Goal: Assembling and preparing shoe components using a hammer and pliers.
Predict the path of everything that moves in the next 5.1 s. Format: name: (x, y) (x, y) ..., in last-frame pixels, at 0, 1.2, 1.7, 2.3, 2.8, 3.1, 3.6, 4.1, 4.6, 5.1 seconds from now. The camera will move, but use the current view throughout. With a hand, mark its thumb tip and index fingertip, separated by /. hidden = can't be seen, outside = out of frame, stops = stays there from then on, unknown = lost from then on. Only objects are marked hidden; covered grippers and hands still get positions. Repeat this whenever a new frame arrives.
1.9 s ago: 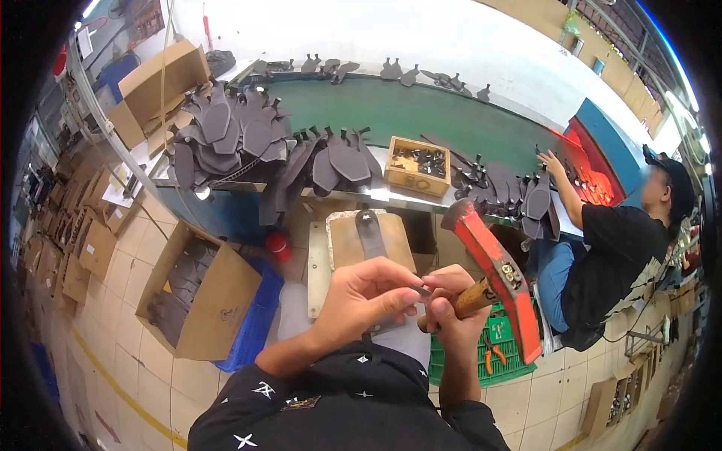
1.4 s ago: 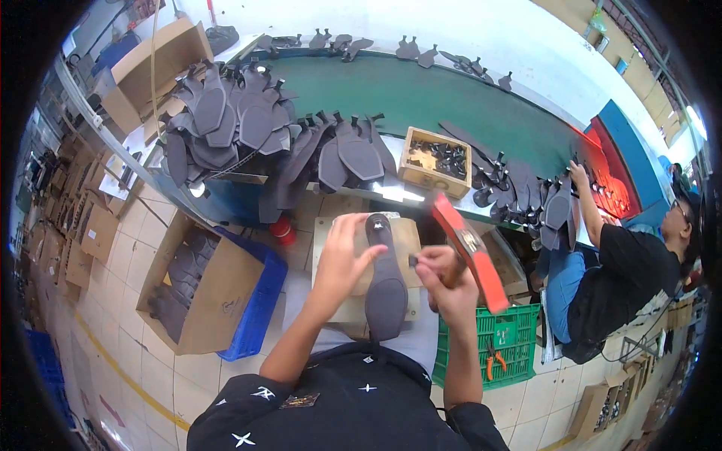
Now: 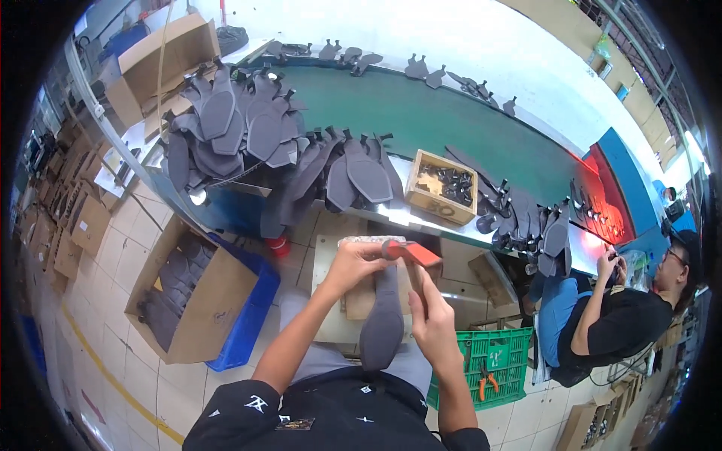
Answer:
red-headed hammer with wooden handle: (416, 272) (417, 274) (398, 305) stops
dark grey heeled shoe sole: (385, 309) (385, 369) (367, 384) (379, 392) (382, 169) (382, 169) hidden hidden hidden hidden
small black heel tip: hidden (401, 330) (395, 350) (400, 347) hidden hidden hidden hidden hidden hidden
left hand: (391, 265)/(390, 253) (396, 344)/(393, 335) (393, 368)/(405, 369) (400, 364)/(414, 368) (347, 143)/(315, 117) (407, 259)/(394, 233) (402, 260)/(400, 238) (400, 252)/(393, 239) (402, 267)/(393, 249) (402, 268)/(392, 246)
right hand: (413, 295)/(422, 266) (422, 292)/(425, 261) (408, 349)/(376, 345) (419, 339)/(378, 343) (476, 360)/(459, 355) (460, 371)/(451, 366) (450, 285)/(450, 281) (375, 264)/(375, 243) (313, 246)/(312, 229) (312, 260)/(310, 247)

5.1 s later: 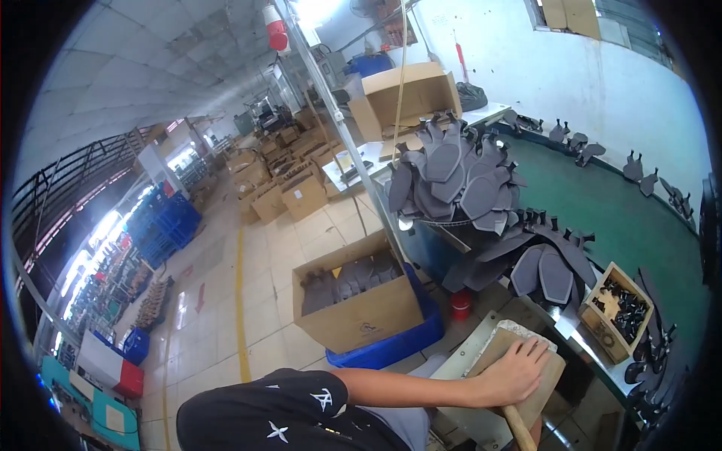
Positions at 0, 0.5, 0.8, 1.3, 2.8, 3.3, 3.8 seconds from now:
dark grey heeled shoe sole: hidden hidden hidden hidden (603, 341) (477, 327) (509, 352)
dark grey heeled shoe sole: hidden hidden hidden hidden hidden (662, 387) (668, 372)
left hand: (539, 379)/(545, 353) (520, 372)/(527, 348) (525, 364)/(536, 341) (540, 368)/(548, 345) (593, 355)/(616, 370) (484, 339)/(495, 343) (518, 373)/(523, 382)
right hand: (477, 332)/(483, 320) (542, 366)/(549, 360) (584, 410)/(592, 404) outside (599, 448)/(604, 442) unknown

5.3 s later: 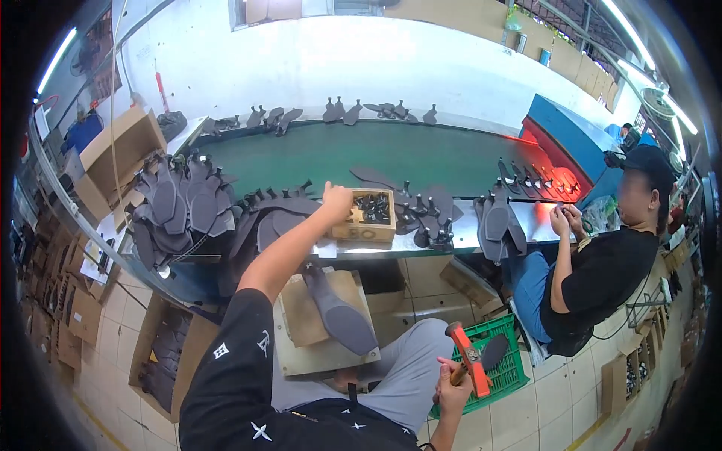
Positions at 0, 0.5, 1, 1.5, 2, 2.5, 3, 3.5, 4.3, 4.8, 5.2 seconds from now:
red-headed hammer with wooden handle: (465, 365) (433, 302) (419, 317) (403, 315) (393, 305) (343, 251) (325, 276) (345, 276) (353, 296) (373, 283) (320, 323)
dark grey heeled shoe sole: (335, 309) (335, 309) (335, 309) (335, 309) (335, 309) (343, 319) (343, 335) (344, 334) (342, 336) (340, 339) (339, 400)
small black heel tip: hidden (389, 305) (376, 330) (367, 328) (355, 324) (324, 272) (325, 279) (326, 286) (323, 286) (321, 297) (326, 349)
left hand: (346, 209)/(346, 208) (366, 314)/(380, 304) (365, 336)/(370, 319) (354, 331)/(366, 332) (351, 348)/(342, 314) (323, 281)/(320, 271) (324, 294)/(322, 281) (327, 293)/(325, 282) (333, 308)/(304, 258) (320, 307)/(322, 294) (325, 361)/(326, 372)
right hand: (444, 365)/(443, 361) (389, 316)/(392, 300) (380, 340)/(383, 327) (365, 338)/(372, 323) (361, 333)/(363, 324) (334, 274)/(332, 267) (332, 289)/(329, 279) (346, 301)/(347, 280) (350, 319)/(348, 293) (370, 309)/(369, 284) (333, 330)/(322, 309)

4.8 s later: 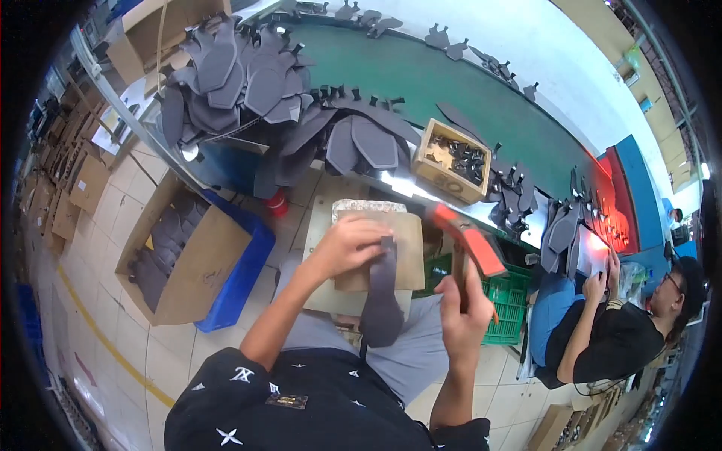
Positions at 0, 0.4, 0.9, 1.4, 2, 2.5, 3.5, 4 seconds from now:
red-headed hammer with wooden handle: (460, 255) (376, 271) (385, 272) stops
orange-handled pliers: (494, 312) (494, 312) (494, 312) (494, 312) (494, 312) (494, 312) (503, 338) (463, 370)
dark grey heeled shoe sole: (382, 290) (369, 367) (355, 411) (336, 420) (363, 407) (348, 361) (412, 380) (407, 396)
small black heel tip: (386, 240) (391, 319) (414, 393) (397, 399) (398, 364) (374, 311) (446, 332) (435, 345)
left hand: (381, 251)/(389, 237) (390, 337)/(380, 345) (389, 407)/(401, 411) (366, 414)/(366, 418) (384, 385)/(376, 389) (374, 326)/(373, 338) (445, 347)/(434, 357) (434, 362)/(424, 372)
right hand: (448, 284)/(458, 255) (391, 286)/(390, 259) (409, 407)/(406, 377) (390, 415)/(392, 385) (477, 280)/(476, 272) (514, 201)/(513, 205) (501, 355)/(488, 366) (467, 398)/(464, 379)

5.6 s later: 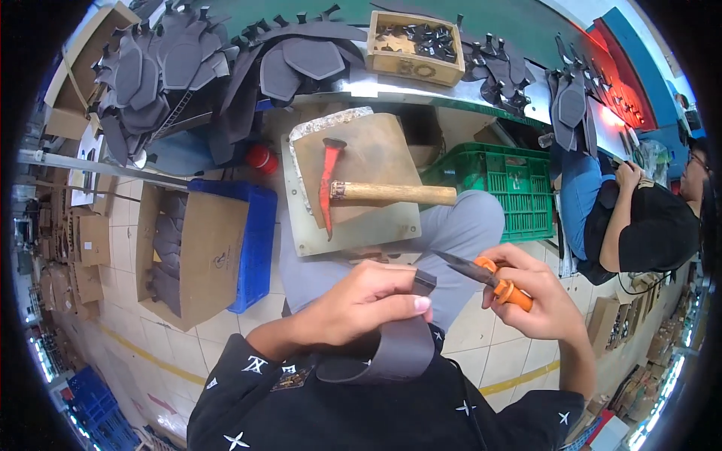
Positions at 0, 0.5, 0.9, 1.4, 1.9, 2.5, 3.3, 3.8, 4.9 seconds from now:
orange-handled pliers: (489, 278) (483, 286) (479, 286) (475, 289) (474, 291) (523, 216) (484, 289) (473, 292) (465, 290)
dark grey heeled shoe sole: (400, 347) (419, 344) (421, 338) (413, 342) (403, 344) (405, 344) (433, 340) (438, 344) (420, 335)
small black heel tip: (425, 280) (433, 274) (432, 270) (428, 278) (423, 278) (430, 278) (452, 276) (445, 277) (434, 273)
left hand: (425, 301)/(420, 311) (440, 295)/(439, 309) (440, 288)/(438, 306) (433, 296)/(431, 317) (427, 298)/(422, 319) (431, 304)/(425, 317) (455, 295)/(450, 311) (457, 299)/(454, 315) (441, 292)/(435, 313)
right hand: (500, 314)/(491, 302) (502, 321)/(495, 307) (495, 318)/(486, 298) (493, 320)/(485, 301) (489, 322)/(482, 305) (518, 216)/(519, 222) (479, 317)/(475, 294) (477, 320)/(475, 302) (466, 316)/(464, 305)

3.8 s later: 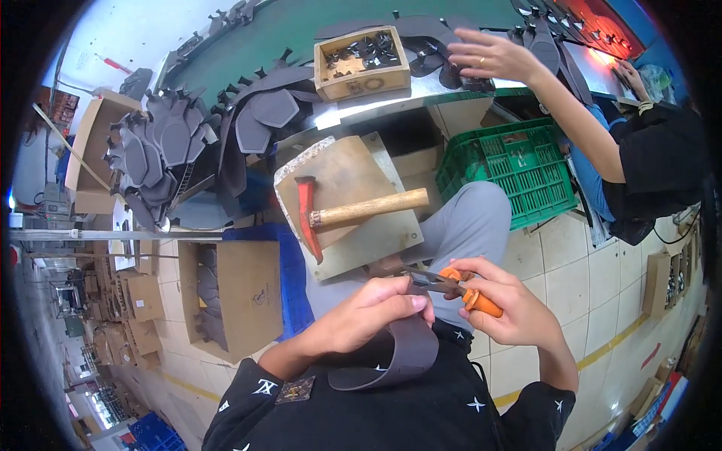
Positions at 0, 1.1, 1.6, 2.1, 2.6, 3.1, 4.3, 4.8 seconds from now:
orange-handled pliers: (456, 290) (449, 288) (450, 292) (447, 295) (491, 226) (524, 201) (455, 303) (454, 305)
dark grey heeled shoe sole: (411, 347) (396, 340) (398, 341) (389, 345) (383, 341) (377, 338) (400, 364) (397, 364)
small black heel tip: (417, 280) (409, 277) (402, 277) (400, 284) (394, 276) (380, 266) (411, 295) (408, 294)
left hand: (423, 301)/(429, 316) (409, 296)/(412, 317) (403, 296)/(406, 316) (400, 302)/(402, 324) (398, 297)/(401, 320) (381, 290)/(389, 310) (411, 321)/(414, 339) (406, 320)/(415, 332)
right hand: (468, 318)/(462, 300) (457, 315)/(453, 304) (460, 317)/(454, 306) (461, 320)/(453, 305) (487, 248)/(481, 237) (523, 207)/(528, 203) (465, 325)/(459, 306) (466, 332)/(457, 309)

